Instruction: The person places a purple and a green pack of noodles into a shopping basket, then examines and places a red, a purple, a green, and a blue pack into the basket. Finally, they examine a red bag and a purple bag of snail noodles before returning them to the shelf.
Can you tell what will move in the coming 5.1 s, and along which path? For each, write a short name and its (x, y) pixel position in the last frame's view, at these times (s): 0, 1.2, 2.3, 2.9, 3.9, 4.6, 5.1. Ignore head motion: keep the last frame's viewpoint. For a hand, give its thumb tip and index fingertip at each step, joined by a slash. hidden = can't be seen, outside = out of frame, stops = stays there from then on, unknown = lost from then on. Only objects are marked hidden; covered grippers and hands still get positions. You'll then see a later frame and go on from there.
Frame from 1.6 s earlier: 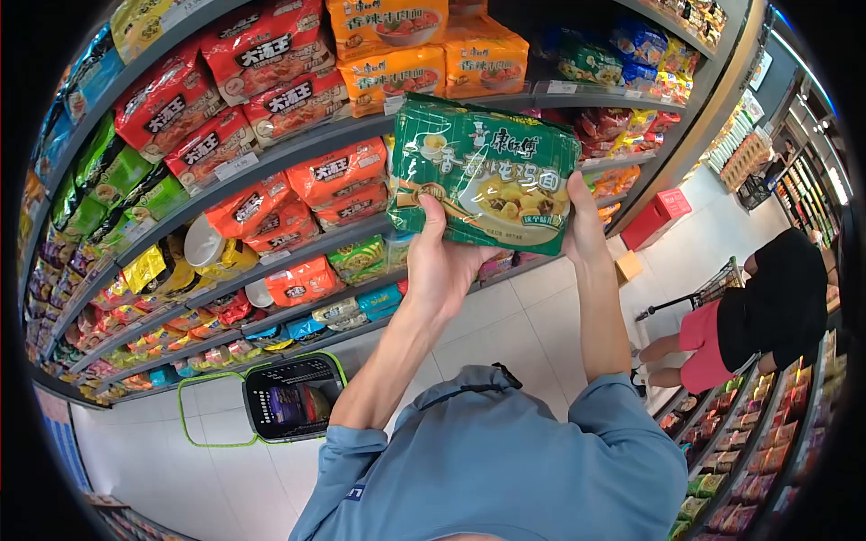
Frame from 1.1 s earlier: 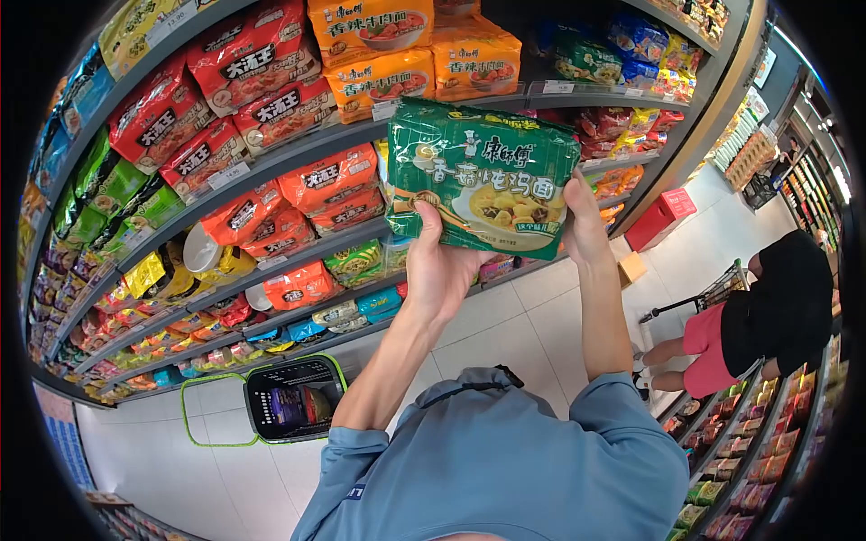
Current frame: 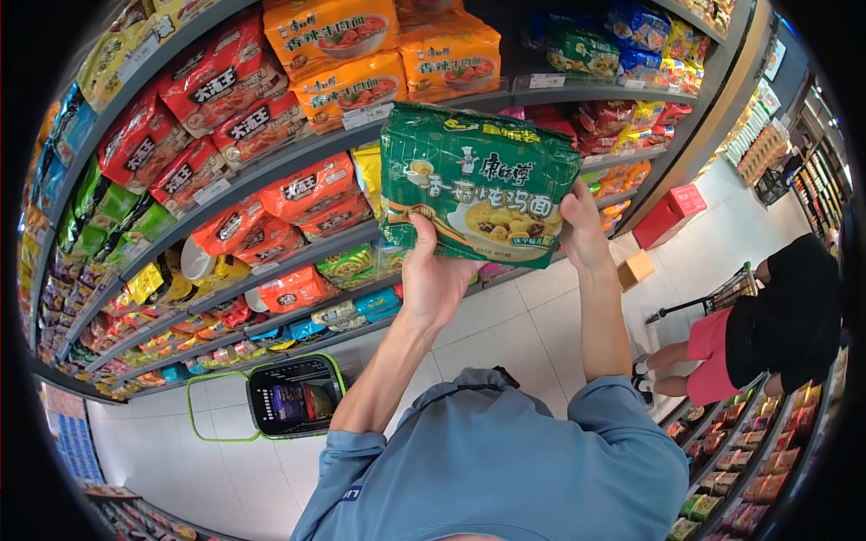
green multipack of instant noodles: (479, 185) (451, 207) (293, 392) (278, 397) (315, 390) (325, 398) (325, 398)
right hand: (572, 201)/(545, 161) (522, 214)/(500, 199) (306, 395)/(300, 360) (287, 392)/(295, 394) (320, 405)/(324, 408) (392, 391)/(392, 387) (427, 497)/(426, 503)

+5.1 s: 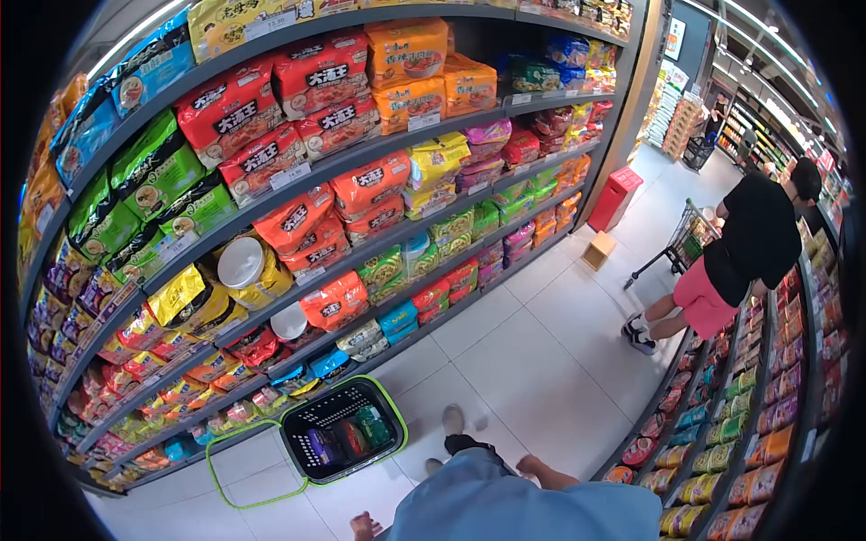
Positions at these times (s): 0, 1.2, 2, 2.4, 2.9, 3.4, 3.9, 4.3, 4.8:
blue multipack of instant noodles: (568, 51) (568, 51) (568, 51) (568, 51) (568, 51) (568, 51) (569, 51) (579, 54) (533, 148)
left hand: (362, 508)/(365, 512) (455, 455)/(452, 459) (484, 316)/(480, 321) (473, 325)/(471, 332) (516, 298)/(511, 307) (525, 259)/(520, 266) (571, 62)/(559, 55) (582, 65)/(568, 56) (531, 156)/(521, 165)
right hand: (518, 467)/(519, 473) (589, 395)/(586, 397) (603, 326)/(601, 329) (590, 289)/(588, 293) (582, 240)/(580, 244) (597, 55)/(595, 56) (587, 47)/(583, 55) (596, 55)/(592, 55) (561, 143)/(554, 137)

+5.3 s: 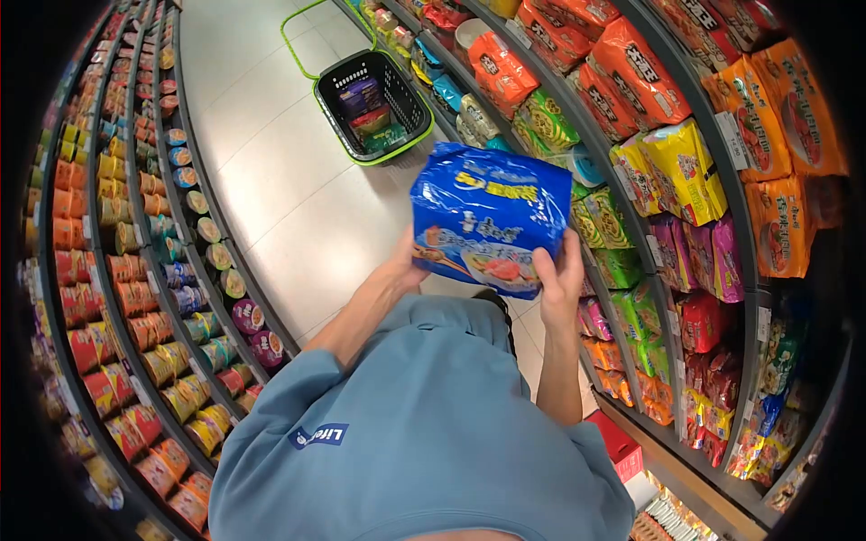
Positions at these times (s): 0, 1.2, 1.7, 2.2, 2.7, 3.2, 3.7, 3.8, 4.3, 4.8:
blue multipack of instant noodles: (490, 219) (391, 108) (386, 130) (391, 147) stops
left hand: (434, 215)/(455, 218) (373, 74)/(381, 85) (384, 102)/(375, 109) (346, 107)/(347, 112) (228, 147)/(227, 154) (227, 172)/(227, 178) (194, 119)/(197, 124) (193, 124)/(196, 129) (193, 92)/(196, 97) (196, 47)/(197, 53)
right hand: (540, 251)/(550, 223) (393, 81)/(415, 80) (379, 120)/(388, 131) (378, 139)/(390, 151) (390, 152)/(392, 156) (351, 122)/(350, 126) (298, 104)/(299, 106) (295, 103)/(297, 106) (297, 61)/(297, 66) (297, 18)/(298, 22)

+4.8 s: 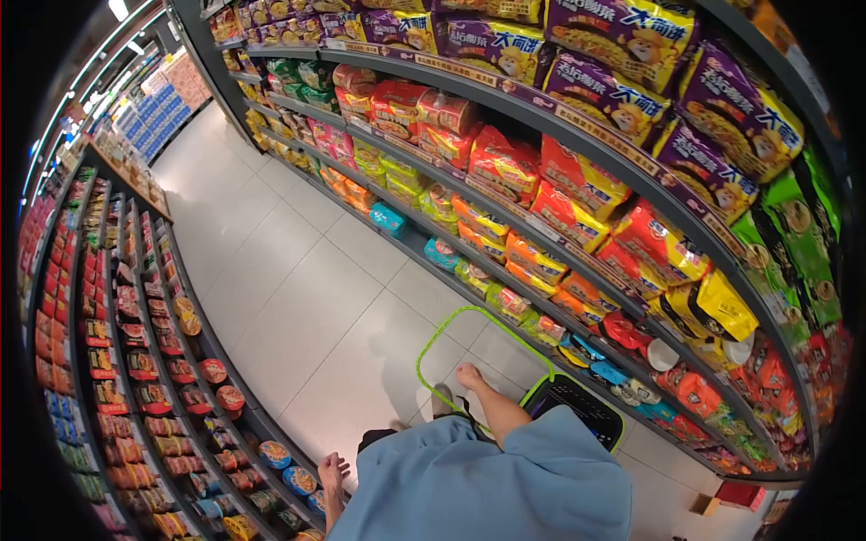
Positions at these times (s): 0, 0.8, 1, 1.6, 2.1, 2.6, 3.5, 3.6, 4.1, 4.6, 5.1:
black shopping basket with green handle: (575, 413) (575, 413) (563, 424) (555, 420) (554, 419) (536, 405) (464, 367) (453, 362) (401, 332) (362, 294) (334, 259)
left hand: (333, 455)/(338, 458) (280, 456)/(277, 456) (257, 440)/(255, 442) (261, 401)/(264, 406) (276, 379)/(279, 379) (238, 308)/(242, 313) (223, 267)/(226, 273) (221, 270)/(224, 276) (217, 278)/(219, 282) (207, 260)/(208, 262) (192, 232)/(193, 236)
right hand: (456, 372)/(455, 372) (427, 365)/(444, 364) (418, 357)/(435, 361) (415, 344)/(414, 355) (426, 354)/(426, 361) (414, 333)/(414, 340) (331, 289)/(336, 300) (321, 286)/(326, 296) (281, 261)/(284, 269) (263, 224)/(261, 227) (253, 196)/(252, 199)

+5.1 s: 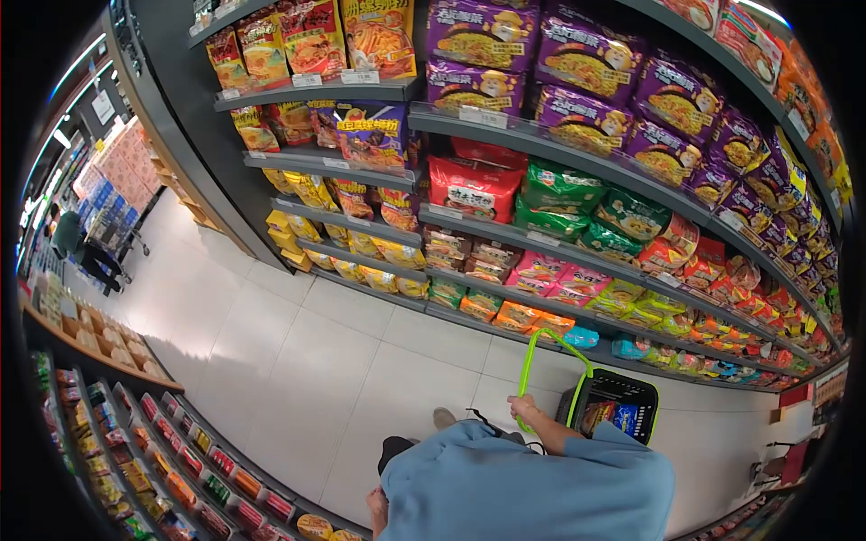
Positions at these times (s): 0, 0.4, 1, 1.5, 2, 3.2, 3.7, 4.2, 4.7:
black shopping basket with green handle: (616, 408) (515, 388) (390, 337) (335, 251) (277, 199) (308, 242) (336, 278) (228, 236) (228, 236)
red and yellow bag of snail noodles: (598, 417) (598, 417) (598, 417) (598, 417) (598, 417) (598, 417) (364, 313) (367, 317) (326, 263)
left hand: (379, 486)/(382, 488) (342, 459)/(345, 463) (277, 412)/(281, 414) (265, 361)/(267, 367) (270, 302)/(273, 308) (282, 316)/(289, 303) (270, 310)/(273, 309) (332, 313)/(335, 308) (312, 262)/(325, 274)
right hand: (508, 399)/(512, 404) (467, 383)/(469, 387) (422, 357)/(421, 361) (380, 335)/(379, 339) (335, 310)/(340, 315) (358, 378)/(361, 379) (353, 325)/(361, 326) (364, 328)/(366, 331) (315, 254)/(323, 264)

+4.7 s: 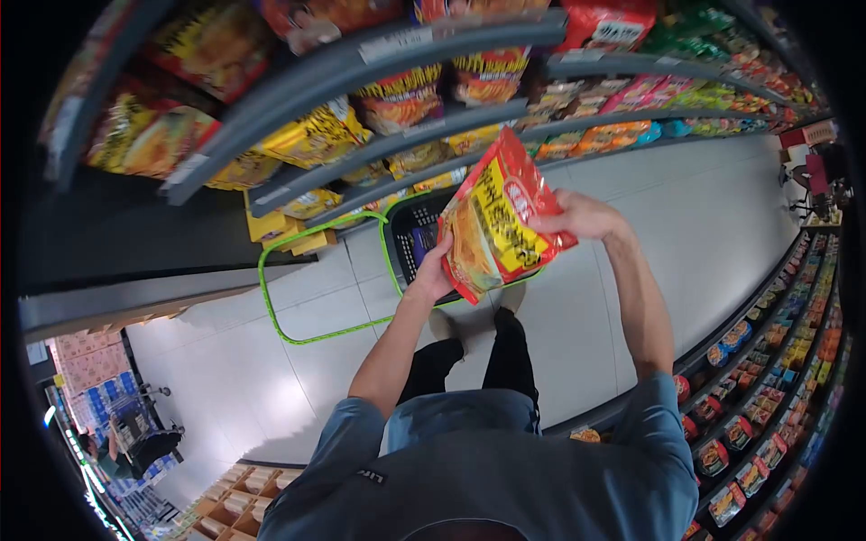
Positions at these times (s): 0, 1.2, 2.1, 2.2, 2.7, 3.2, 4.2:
red and yellow bag of snail noodles: (501, 216) (370, 76) (350, 89) (351, 90) (327, 57) (522, 100) (396, 87)
left hand: (444, 232)/(469, 232) (401, 422)/(317, 312) (253, 351)/(196, 290) (236, 346)/(179, 262) (203, 492)/(130, 261) (449, 398)/(510, 371) (283, 272)/(247, 224)
right hand: (534, 218)/(530, 223) (539, 221)/(471, 118) (518, 474)/outside (480, 349)/outside (517, 291)/(403, 209) (451, 107)/(345, 80) (325, 93)/(314, 100)

